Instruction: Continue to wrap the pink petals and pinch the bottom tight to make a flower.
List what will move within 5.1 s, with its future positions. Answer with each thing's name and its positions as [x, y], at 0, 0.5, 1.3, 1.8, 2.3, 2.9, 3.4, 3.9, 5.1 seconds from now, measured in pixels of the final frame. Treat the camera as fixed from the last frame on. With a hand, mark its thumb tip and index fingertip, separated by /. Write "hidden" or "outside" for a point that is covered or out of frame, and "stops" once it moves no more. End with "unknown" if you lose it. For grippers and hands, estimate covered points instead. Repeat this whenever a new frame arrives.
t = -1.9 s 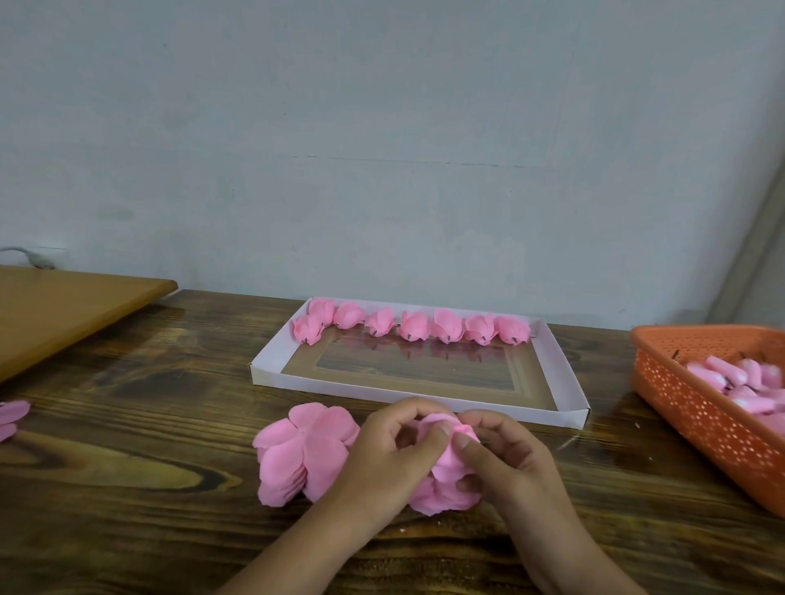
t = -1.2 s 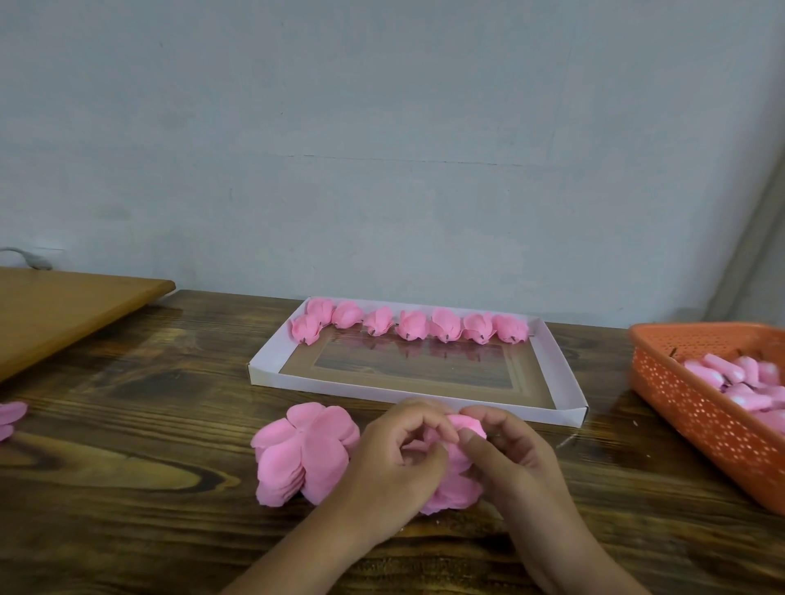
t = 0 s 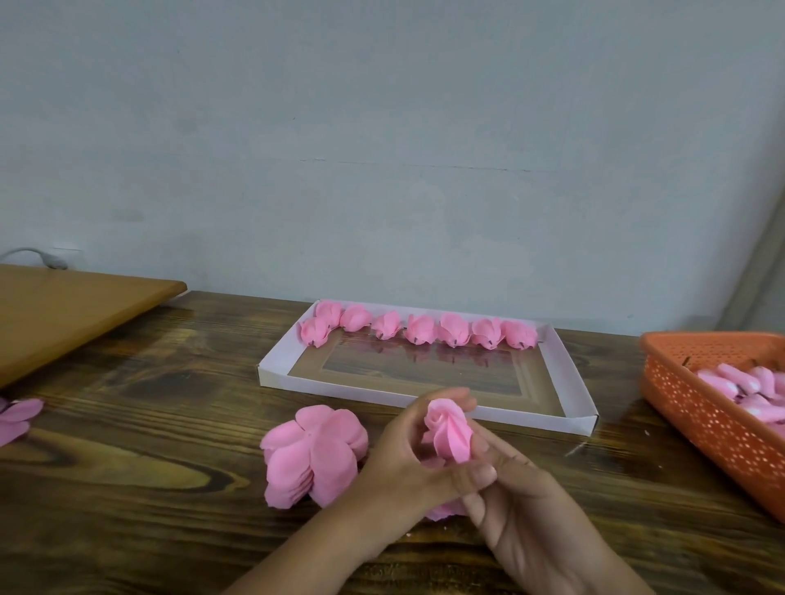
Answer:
pink rose bud on a stem: [449, 431] [430, 447] [425, 460] [419, 464] [415, 465] [414, 465] [418, 463] [405, 448] [384, 427]
left hand: [503, 472]/[478, 394] [483, 438]/[494, 446] [449, 399]/[443, 456] [432, 395]/[413, 449] [430, 388]/[408, 451] [431, 395]/[407, 452] [443, 395]/[420, 452] [409, 379]/[399, 433] [384, 370]/[382, 408]
right hand: [468, 446]/[429, 417] [465, 484]/[419, 452] [433, 483]/[429, 518] [424, 496]/[422, 518] [415, 487]/[418, 520] [412, 496]/[420, 522] [425, 487]/[422, 522] [423, 459]/[428, 511] [474, 464]/[488, 470]

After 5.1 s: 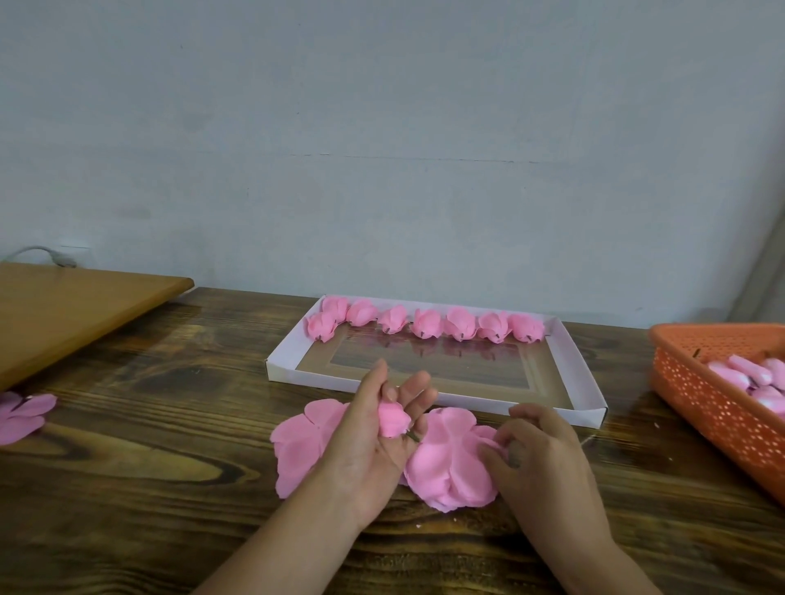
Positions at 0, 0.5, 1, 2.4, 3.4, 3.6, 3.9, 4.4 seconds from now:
pink rose bud on a stem: [392, 420] [395, 421] [415, 436] [409, 432] hidden hidden hidden hidden
pink five-lobed petal sheet: [453, 450] [468, 453] [451, 450] [434, 453] [441, 451] [441, 452] [449, 460] [448, 458]
left hand: [392, 363]/[391, 401] [391, 360]/[391, 403] [407, 362]/[418, 431] [397, 360]/[413, 420] [422, 374]/[462, 373] [428, 378]/[470, 384] [434, 387]/[476, 387] [443, 398]/[458, 379]
right hand: [482, 456]/[497, 462] [502, 430]/[463, 431] [455, 453]/[441, 439] [465, 464]/[424, 441] [451, 467]/[446, 438] [447, 466]/[457, 461] [445, 472]/[461, 463] [449, 469]/[456, 457]

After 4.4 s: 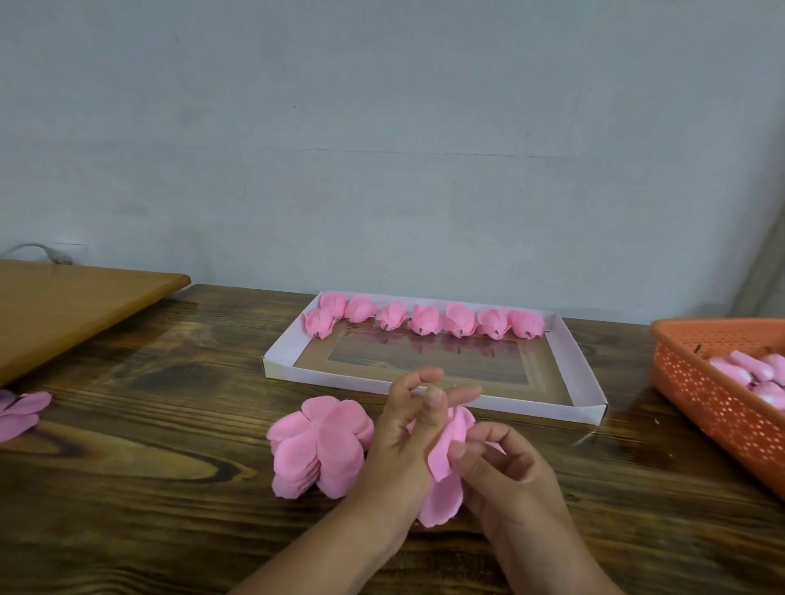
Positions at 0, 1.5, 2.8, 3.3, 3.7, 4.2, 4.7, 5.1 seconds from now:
pink five-lobed petal sheet: [446, 455] [468, 443] [469, 446] [467, 441] stops
left hand: [441, 395]/[457, 376] [462, 422]/[471, 406] [457, 427]/[466, 420] [463, 428]/[467, 369] [460, 429]/[463, 414] [448, 415]/[458, 398] [448, 408]/[459, 395] [449, 414]/[461, 407]
right hand: [447, 466]/[455, 454] [481, 434]/[481, 418] [492, 424]/[461, 422] [478, 428]/[465, 405] [479, 430]/[463, 408] [498, 442]/[476, 417] [462, 449]/[469, 407] [465, 452]/[466, 417]

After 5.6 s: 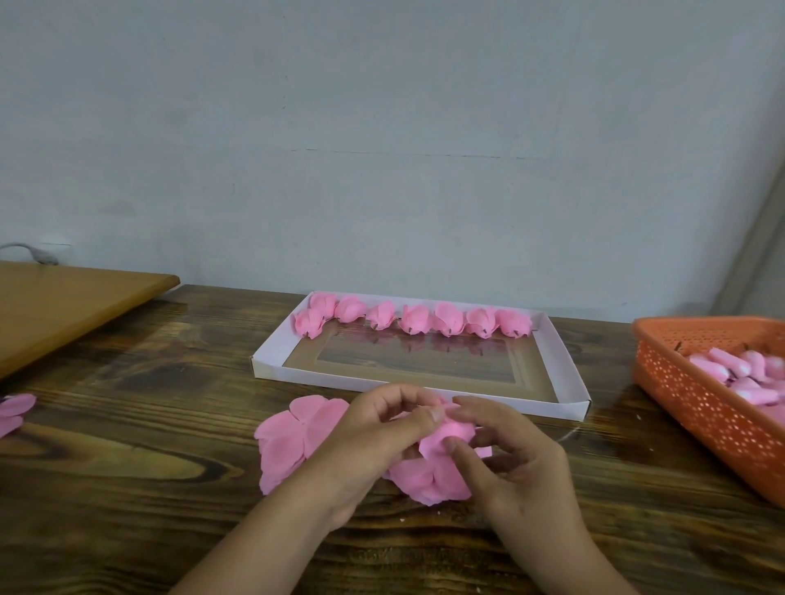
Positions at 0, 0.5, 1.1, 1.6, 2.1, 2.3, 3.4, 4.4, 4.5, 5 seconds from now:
pink rose bud on a stem: [446, 432] [449, 424] [450, 416] [449, 415] [451, 414] [450, 415] [444, 417] [449, 422] [450, 423] [468, 401]
left hand: [443, 409]/[448, 408] [446, 422]/[450, 401] [445, 419]/[434, 371] [443, 421]/[433, 393] [447, 423]/[453, 398] [448, 421]/[454, 396] [441, 417]/[442, 393] [446, 422]/[448, 398] [447, 422]/[449, 398] [475, 456]/[460, 378]
right hand: [447, 449]/[445, 417] [452, 442]/[451, 399] [454, 436]/[474, 405] [448, 440]/[473, 415] [459, 433]/[469, 402] [468, 423]/[471, 399] [445, 442]/[440, 395] [451, 436]/[452, 398] [455, 437]/[449, 400] [483, 414]/[458, 409]

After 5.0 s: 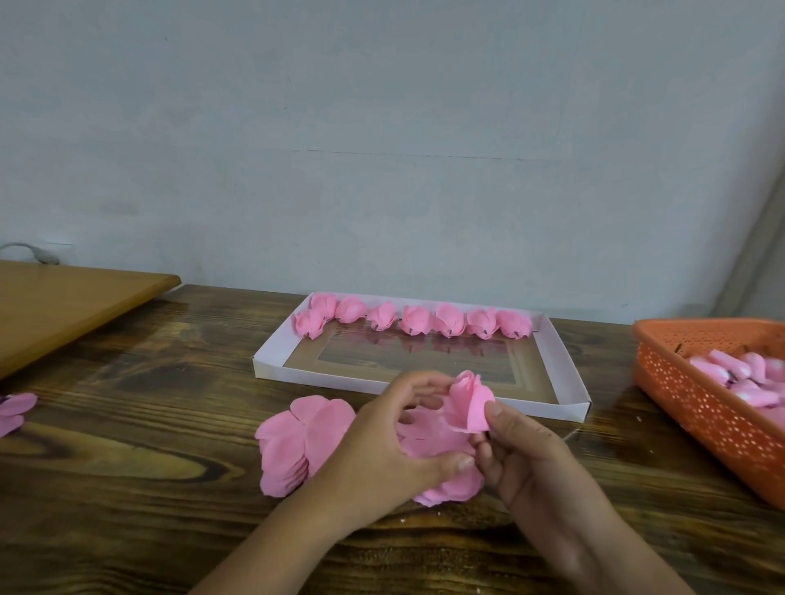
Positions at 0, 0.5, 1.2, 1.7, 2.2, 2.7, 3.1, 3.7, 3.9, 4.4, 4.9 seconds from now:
pink rose bud on a stem: [469, 402] [456, 412] [449, 413] [449, 415] [477, 399] [457, 412] [449, 415] [465, 409] [462, 411] [461, 413] [456, 419]
left hand: [476, 457]/[461, 379] [477, 454]/[470, 443] [445, 414]/[439, 415] [447, 411]/[442, 415] [468, 441]/[458, 420] [451, 413]/[456, 410] [436, 414]/[441, 414] [427, 413]/[443, 394] [451, 414]/[451, 396] [448, 422]/[457, 420] [444, 408]/[448, 413]
right hand: [483, 415]/[459, 410] [467, 421]/[442, 419] [458, 442]/[466, 415] [449, 445]/[452, 421] [487, 410]/[468, 396] [462, 428]/[447, 410] [448, 433]/[434, 422] [469, 419]/[435, 412] [471, 418]/[429, 412] [465, 413]/[425, 410] [457, 429]/[421, 428]

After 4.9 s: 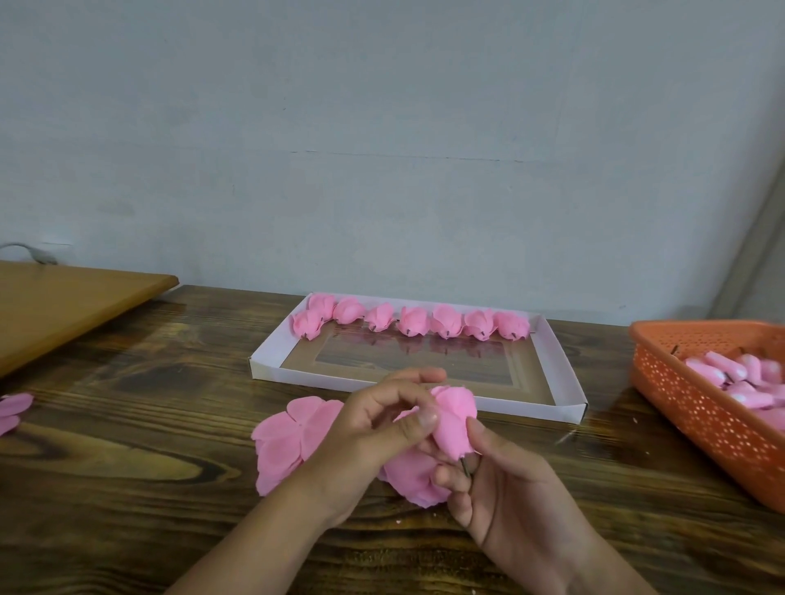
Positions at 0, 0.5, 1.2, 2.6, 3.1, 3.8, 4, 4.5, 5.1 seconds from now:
pink rose bud on a stem: [451, 420] [449, 426] [441, 448] [435, 438] [447, 414] [405, 431] [403, 430] [402, 449] [408, 457]
left hand: [439, 409]/[443, 414] [445, 407]/[434, 416] [442, 431]/[442, 408] [430, 422]/[442, 417] [463, 459]/[450, 372] [443, 397]/[451, 433] [436, 389]/[441, 432] [435, 390]/[417, 439] [432, 382]/[424, 392]
right hand: [453, 430]/[417, 429] [464, 449]/[418, 432] [446, 459]/[403, 440] [444, 450]/[430, 428] [459, 446]/[422, 427] [407, 446]/[389, 438] [411, 473]/[393, 477] [407, 492]/[404, 527] [411, 486]/[409, 514]

